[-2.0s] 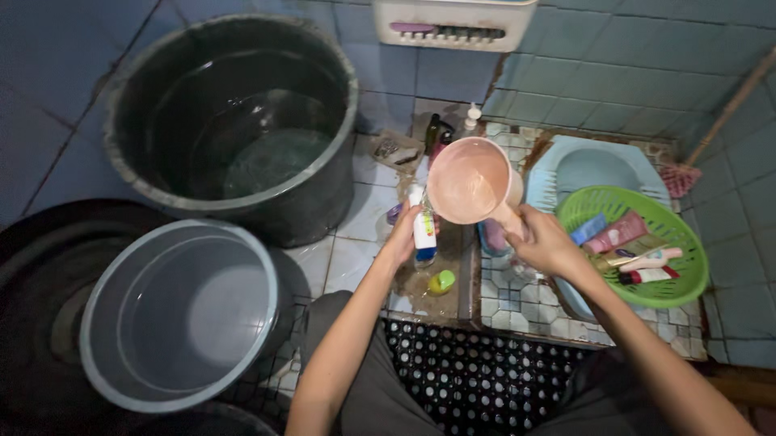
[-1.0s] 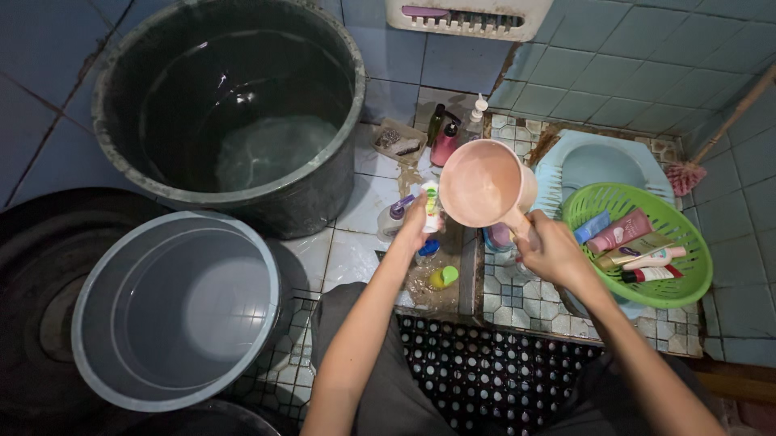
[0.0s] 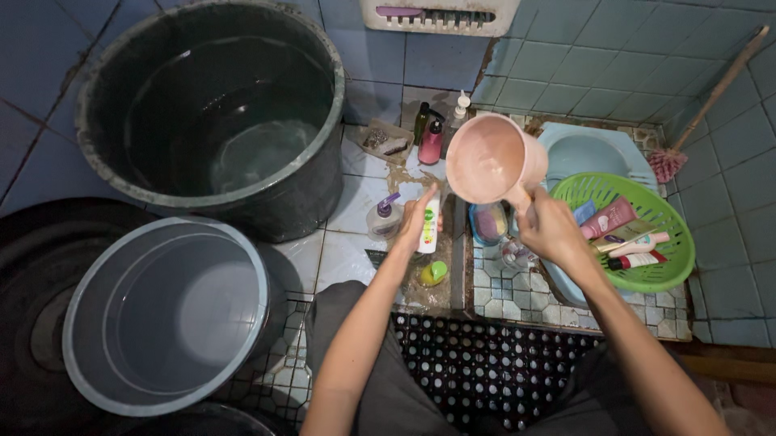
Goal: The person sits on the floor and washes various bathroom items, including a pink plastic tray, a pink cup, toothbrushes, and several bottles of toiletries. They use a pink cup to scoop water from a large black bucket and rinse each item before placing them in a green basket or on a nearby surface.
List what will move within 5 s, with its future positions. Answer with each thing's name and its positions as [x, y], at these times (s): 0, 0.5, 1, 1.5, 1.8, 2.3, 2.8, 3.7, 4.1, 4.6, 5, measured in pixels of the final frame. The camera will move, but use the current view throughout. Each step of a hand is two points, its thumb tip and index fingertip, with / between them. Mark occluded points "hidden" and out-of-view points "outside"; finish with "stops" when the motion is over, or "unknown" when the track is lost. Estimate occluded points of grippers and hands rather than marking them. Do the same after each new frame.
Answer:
pink plastic water dipper: [492, 161] [485, 156] [499, 196] [485, 218] [472, 241] [458, 268] [529, 252] outside [743, 271] [513, 165] [472, 160]
white bottle with green label: [428, 226] [430, 225] [411, 197] [341, 228] [352, 248] [354, 251] stops
cream and gold tube: [618, 239] [618, 239] [618, 239] [618, 239] [618, 239] [618, 239] [618, 239] [618, 239] [601, 188] [446, 186] [417, 202]
left hand: [431, 188]/[437, 209] [426, 193]/[432, 202] [419, 204]/[408, 190] [344, 232]/[334, 222] [343, 246]/[343, 236] [353, 267]/[349, 249] [423, 194]/[414, 188] [598, 256]/[597, 233] [595, 195]/[595, 195] [436, 186]/[451, 188] [408, 188]/[422, 201]
right hand: [521, 216]/[528, 195] [512, 212]/[521, 197] [528, 266]/[527, 258] [515, 287]/[515, 280] [497, 309]/[495, 304] [479, 332]/[478, 321] [550, 332]/[544, 319] outside [740, 359]/[736, 347] [540, 224]/[545, 201] [506, 210]/[510, 185]

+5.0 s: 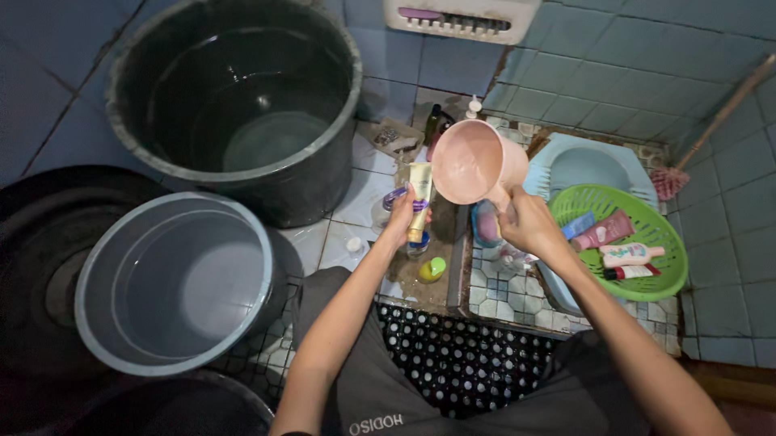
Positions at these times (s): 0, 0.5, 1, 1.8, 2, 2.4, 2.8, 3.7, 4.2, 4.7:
pink plastic water dipper: [475, 162] [469, 158] [465, 176] [476, 158] [473, 165] [472, 164] [483, 167] [517, 205] [557, 211] [688, 243]
cream and gold tube: [420, 200] [419, 207] [417, 207] [425, 220] [424, 222] [425, 222] [430, 217] hidden hidden hidden
left hand: [412, 186]/[425, 200] [422, 200]/[420, 192] [427, 209]/[425, 201] [420, 197]/[433, 211] [425, 202]/[430, 204] [420, 192]/[432, 202] [433, 203]/[435, 197] [431, 194]/[432, 192] [421, 210]/[422, 207] [476, 182]/[472, 168]
right hand: [503, 213]/[510, 189] [497, 206]/[504, 189] [495, 224]/[502, 206] [507, 206]/[509, 195] [504, 216]/[503, 189] [500, 212]/[505, 191] [506, 220]/[509, 208] [522, 264]/[522, 260] [563, 290]/[562, 283] [694, 329]/[684, 318]

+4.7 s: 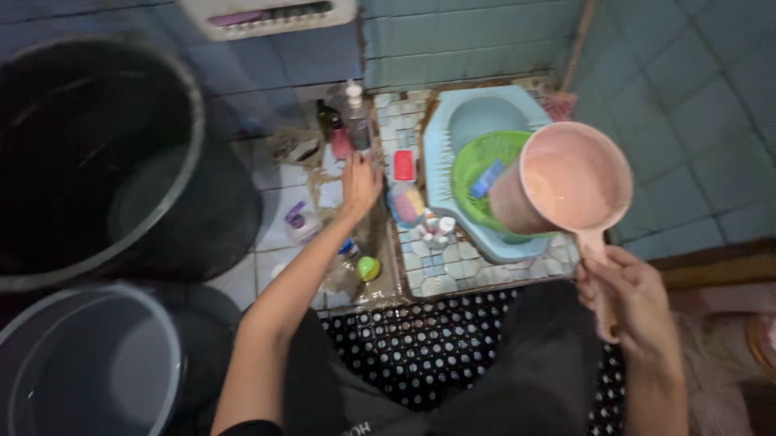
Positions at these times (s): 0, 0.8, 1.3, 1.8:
pink plastic water dipper: [567, 179] [723, 271] [595, 173] [389, 144]
blue tube: [487, 180] [507, 174] [477, 160] [354, 195]
left hand: [380, 171]/[372, 158] [500, 194]/[490, 174] [469, 167]/[470, 163] [343, 192]/[364, 194]
right hand: [591, 262]/[583, 253] [727, 351]/[717, 341] [607, 251]/[605, 242] [433, 197]/[437, 177]

